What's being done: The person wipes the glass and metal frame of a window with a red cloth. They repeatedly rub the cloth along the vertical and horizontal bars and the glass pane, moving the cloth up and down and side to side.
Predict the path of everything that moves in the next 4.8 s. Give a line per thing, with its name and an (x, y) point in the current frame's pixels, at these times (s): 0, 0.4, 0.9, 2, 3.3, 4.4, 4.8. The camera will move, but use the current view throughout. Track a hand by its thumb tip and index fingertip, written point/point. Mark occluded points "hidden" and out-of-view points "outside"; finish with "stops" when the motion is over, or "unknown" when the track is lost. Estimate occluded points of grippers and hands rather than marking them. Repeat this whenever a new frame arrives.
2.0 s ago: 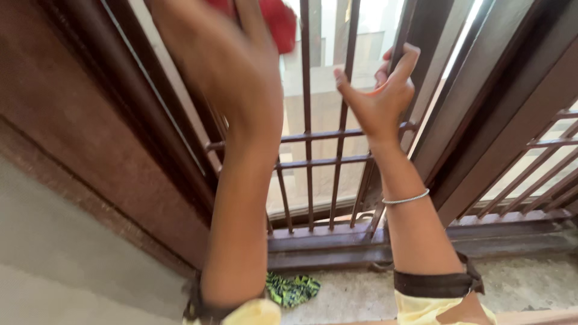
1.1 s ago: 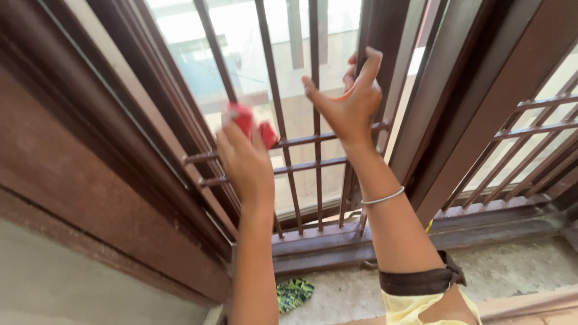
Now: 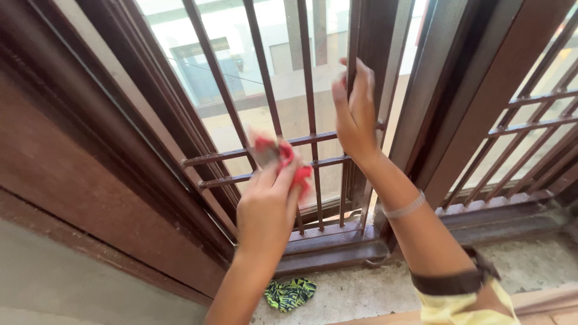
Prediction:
red spotted cloth: (282, 162) (349, 163) (296, 0) (300, 67) (331, 4) (348, 97) (307, 177)
left hand: (301, 184)/(295, 157) (379, 219)/(346, 146) (174, 91)/(139, 73) (165, 31)/(155, 34) (166, 40)/(164, 41) (169, 44)/(151, 31) (228, 123)/(170, 95)
right hand: (337, 80)/(344, 56) (364, 169)/(362, 136) (286, 1)/outside (303, 82)/(315, 65) outside (343, 115)/(353, 106) (307, 169)/(308, 155)

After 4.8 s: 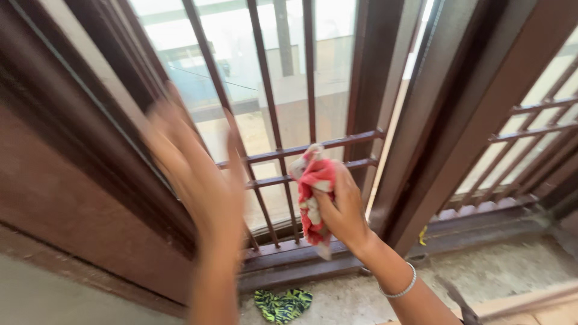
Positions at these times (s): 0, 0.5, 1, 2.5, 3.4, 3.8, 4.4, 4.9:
red spotted cloth: (315, 191) (149, 121) (153, 7) hidden (203, 3) (223, 68) (268, 168) (279, 10)
left hand: (235, 136)/(173, 107) (176, 146)/(135, 134) outside outside outside (238, 78)/(208, 66) (276, 185)/(247, 135) (283, 28)/outside
right hand: (315, 183)/(315, 168) (323, 127)/(374, 71) (329, 96)/(355, 95) (310, 108)/(355, 94) (318, 105)/(364, 85) (317, 107)/(362, 88) (317, 108)/(363, 91) (326, 103)/(364, 90)

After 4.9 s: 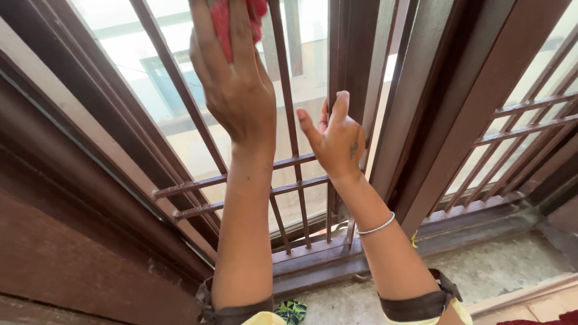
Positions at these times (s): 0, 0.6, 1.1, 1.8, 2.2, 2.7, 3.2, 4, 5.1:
red spotted cloth: (237, 23) (246, 109) (306, 128) (287, 90) (298, 175) (371, 108) (323, 41) (327, 73) (227, 201)
left hand: (245, 40)/(240, 8) (279, 125)/(261, 120) (312, 158)/(306, 126) (307, 110)/(301, 84) (293, 191)/(289, 162) (300, 254)/(305, 188) (213, 208)/(216, 199) (210, 133)/(196, 133) (239, 221)/(223, 201)
right hand: (297, 111)/(336, 95) (302, 108)/(343, 87) (330, 102)/(328, 98) (335, 103)/(330, 94) (347, 152)/(355, 123) (358, 126)/(385, 105) (320, 35)/(339, 24) (322, 86)/(340, 72) (239, 233)/(232, 203)

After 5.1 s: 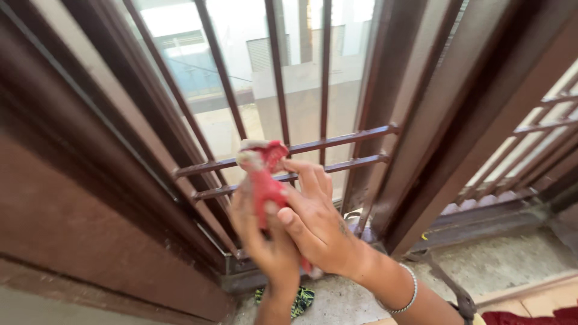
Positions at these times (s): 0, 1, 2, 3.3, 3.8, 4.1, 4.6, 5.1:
red spotted cloth: (265, 181) (193, 55) (205, 99) (252, 102) (253, 119) (252, 121) (255, 125) (257, 169)
left hand: (277, 203)/(260, 181) (173, 40)/(180, 40) (277, 124)/(210, 108) (215, 95)/(260, 118) (261, 128)/(240, 114) (263, 135)/(240, 120) (261, 134)/(242, 129) (268, 176)/(238, 173)
right hand: (281, 215)/(269, 184) (321, 87)/(388, 48) (324, 86)/(384, 59) (321, 93)/(385, 56) (320, 92)/(385, 56) (321, 94)/(386, 57) stops

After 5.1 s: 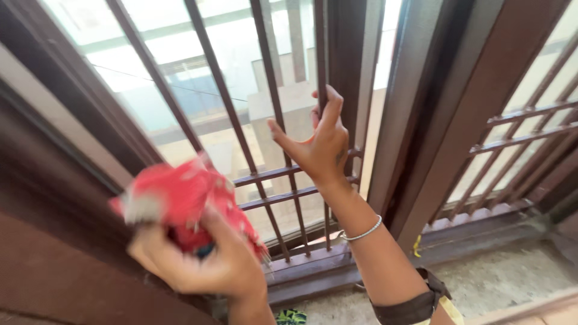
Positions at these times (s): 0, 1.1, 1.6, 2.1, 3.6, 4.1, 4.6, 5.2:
red spotted cloth: (188, 203) (246, 127) (266, 194) (275, 62) (346, 191) (309, 68) (311, 70) (317, 114)
left hand: (201, 208)/(165, 209) (252, 137)/(231, 132) (272, 206)/(249, 195) (295, 89)/(285, 52) (347, 230)/(329, 160) (208, 205)/(214, 181) (185, 168)/(145, 155) (194, 172)/(142, 161)
right hand: (270, 122)/(323, 86) (299, 103)/(310, 95) (314, 104)/(312, 97) (327, 100)/(313, 95) (310, 198)/(316, 163) (306, 64)/(323, 44) (311, 75)/(320, 64) (313, 144)/(326, 118)

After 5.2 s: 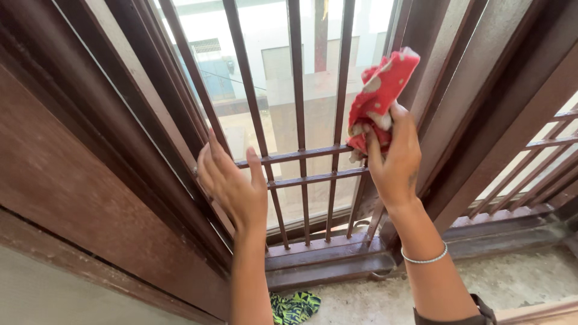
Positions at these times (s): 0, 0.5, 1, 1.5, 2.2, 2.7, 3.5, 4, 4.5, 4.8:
red spotted cloth: (381, 97) (262, 171) (160, 112) (183, 47) (217, 138) (246, 177) (238, 92) (257, 128) (316, 61) (303, 43)
left hand: (251, 145)/(206, 128) (290, 230)/(267, 202) (185, 15)/outside (188, 26)/outside (235, 127)/(215, 126) (262, 174)/(225, 166) (262, 74)/(239, 72) (278, 133)/(254, 126) (328, 66)/(273, 57) (314, 49)/(285, 33)
right hand: (371, 128)/(391, 102) (309, 232)/(290, 195) (354, 95)/(390, 73) (349, 88)/(383, 83) (351, 95)/(384, 84) (352, 93)/(385, 83) (355, 93)/(388, 82) (356, 93)/(386, 80) (365, 93)/(393, 75) (374, 88)/(390, 80)

